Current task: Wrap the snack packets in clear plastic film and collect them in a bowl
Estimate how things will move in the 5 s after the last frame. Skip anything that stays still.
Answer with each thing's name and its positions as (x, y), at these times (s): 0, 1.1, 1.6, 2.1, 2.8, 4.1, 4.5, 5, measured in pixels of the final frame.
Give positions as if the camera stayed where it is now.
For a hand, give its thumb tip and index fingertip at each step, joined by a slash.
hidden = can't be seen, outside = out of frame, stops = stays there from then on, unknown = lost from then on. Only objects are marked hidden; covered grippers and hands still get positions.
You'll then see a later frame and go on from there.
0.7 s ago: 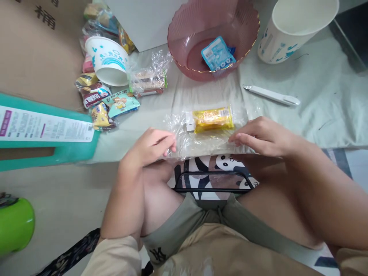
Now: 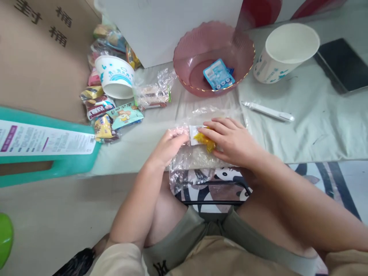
yellow and white snack packets: (204, 137) (230, 121) (266, 108) (234, 88) (202, 68) stops
clear plastic film sheet: (201, 150) (198, 132) (204, 134) (214, 138) (202, 145) (207, 128) (205, 134) (207, 144)
left hand: (190, 136)/(187, 140) (188, 136)/(181, 140) (177, 126)/(169, 130) (187, 136)/(179, 136) (180, 136)/(181, 132) (176, 121)/(173, 116) (176, 126)/(174, 113) (168, 128)/(158, 110)
right hand: (214, 145)/(199, 130) (214, 132)/(217, 115) (266, 102)/(266, 99) unknown

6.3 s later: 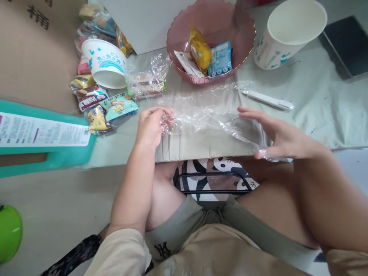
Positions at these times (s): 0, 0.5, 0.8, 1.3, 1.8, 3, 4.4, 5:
clear plastic film sheet: (213, 121) (217, 113) (214, 110) (214, 114) (219, 144) (219, 106) (206, 110) (213, 120)
left hand: (166, 112)/(167, 114) (167, 113)/(169, 110) (172, 108)/(171, 110) (172, 114)/(154, 78) (188, 130)/(188, 99) (204, 119)/(206, 113) unknown

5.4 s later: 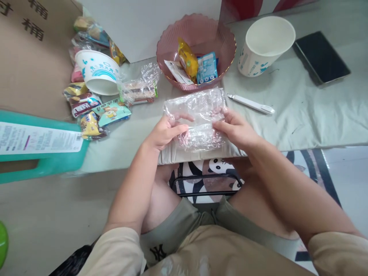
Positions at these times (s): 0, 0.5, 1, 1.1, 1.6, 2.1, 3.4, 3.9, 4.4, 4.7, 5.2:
clear plastic film sheet: (197, 119) (200, 125) (201, 130) (200, 129) (206, 124) (213, 109) hidden hidden hidden hidden hidden
clear plastic film sheet: (140, 85) (140, 85) (140, 85) (140, 85) (140, 85) (140, 85) (140, 85) (149, 88) (192, 114) (195, 120) (197, 117)
green-edged and brown snack packets: (138, 93) (138, 93) (138, 93) (138, 93) (138, 93) (138, 93) (138, 93) (146, 92) (189, 115) (195, 121) (196, 118)
left hand: (191, 129)/(192, 121) (185, 126)/(187, 119) (176, 116)/(178, 123) (181, 119)/(180, 123) (207, 128)/(203, 112) (211, 115)/(200, 111) (191, 131)/(187, 138) (183, 136)/(190, 134) unknown
right hand: (206, 126)/(208, 121) (207, 122)/(202, 121) (218, 118)/(213, 124) (216, 117)/(212, 128) (206, 126)/(210, 122) (220, 110)/(224, 104) (207, 108)/(209, 101) (140, 103)/(127, 86) (178, 131)/(173, 96) (193, 136)/(194, 103) (210, 136)/(205, 130)

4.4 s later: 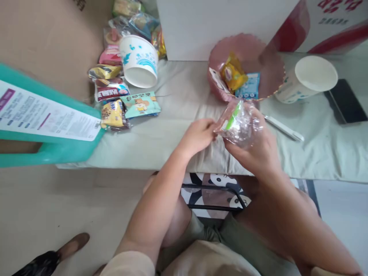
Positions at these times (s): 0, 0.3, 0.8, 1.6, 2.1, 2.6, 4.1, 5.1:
clear plastic film sheet: (238, 124) (235, 131) (239, 128) (237, 129) (240, 131) (242, 127) (244, 137) (238, 130)
green-edged and brown snack packets: (236, 124) (236, 131) (237, 128) (234, 130) (235, 131) (237, 126) (240, 135) (242, 130)
white utility knife: (283, 128) (283, 128) (283, 128) (283, 128) (288, 121) (290, 122) (285, 122) (285, 122)
right hand: (222, 138)/(235, 102) (241, 147)/(248, 114) (261, 150)/(255, 143) (261, 128)/(261, 128) (276, 121)/(271, 122) (294, 118)/(270, 130) (277, 145)/(272, 128) (268, 140)/(274, 120)

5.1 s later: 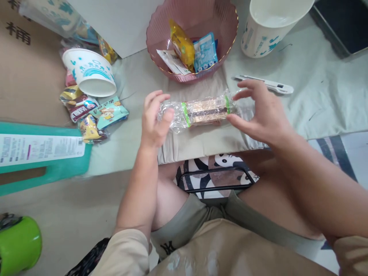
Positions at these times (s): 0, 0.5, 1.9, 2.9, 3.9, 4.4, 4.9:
clear plastic film sheet: (201, 113) (204, 112) (202, 119) (201, 127) (204, 124) (215, 111) (208, 118)
green-edged and brown snack packets: (206, 111) (206, 109) (206, 114) (199, 35) stops
left hand: (172, 110)/(169, 99) (173, 125)/(171, 126) (178, 112)/(175, 116) (159, 111)/(159, 113) (151, 110)/(135, 108) (183, 137)/(187, 140) (179, 130)/(172, 126)
right hand: (232, 116)/(232, 90) (243, 125)/(251, 127) (207, 127)/(199, 95) unknown

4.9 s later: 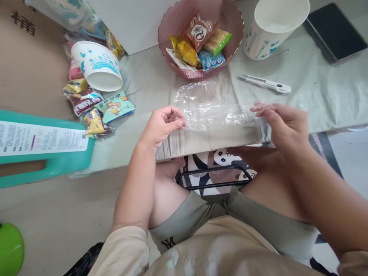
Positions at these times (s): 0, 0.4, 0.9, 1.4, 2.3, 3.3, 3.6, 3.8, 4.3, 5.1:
clear plastic film sheet: (216, 111) (210, 106) (212, 109) (215, 107) (217, 102) (237, 101) (227, 107) (220, 109) (213, 107) (215, 115)
left hand: (188, 122)/(180, 118) (181, 98)/(169, 105) (173, 94)/(166, 93) (184, 114)/(176, 101) (178, 101)/(171, 90) (202, 102)/(192, 69) (198, 111)/(196, 78) (196, 115)/(194, 85) (179, 112)/(175, 88) (175, 106)/(173, 99)
right hand: (259, 111)/(253, 118) (249, 108)/(246, 116) (254, 95)/(250, 98) (259, 89)/(255, 101) (259, 102)/(259, 81) (291, 104)/(278, 95) (254, 111)/(243, 107) (243, 102)/(235, 99) (256, 94)/(252, 88) (220, 112)/(220, 115)

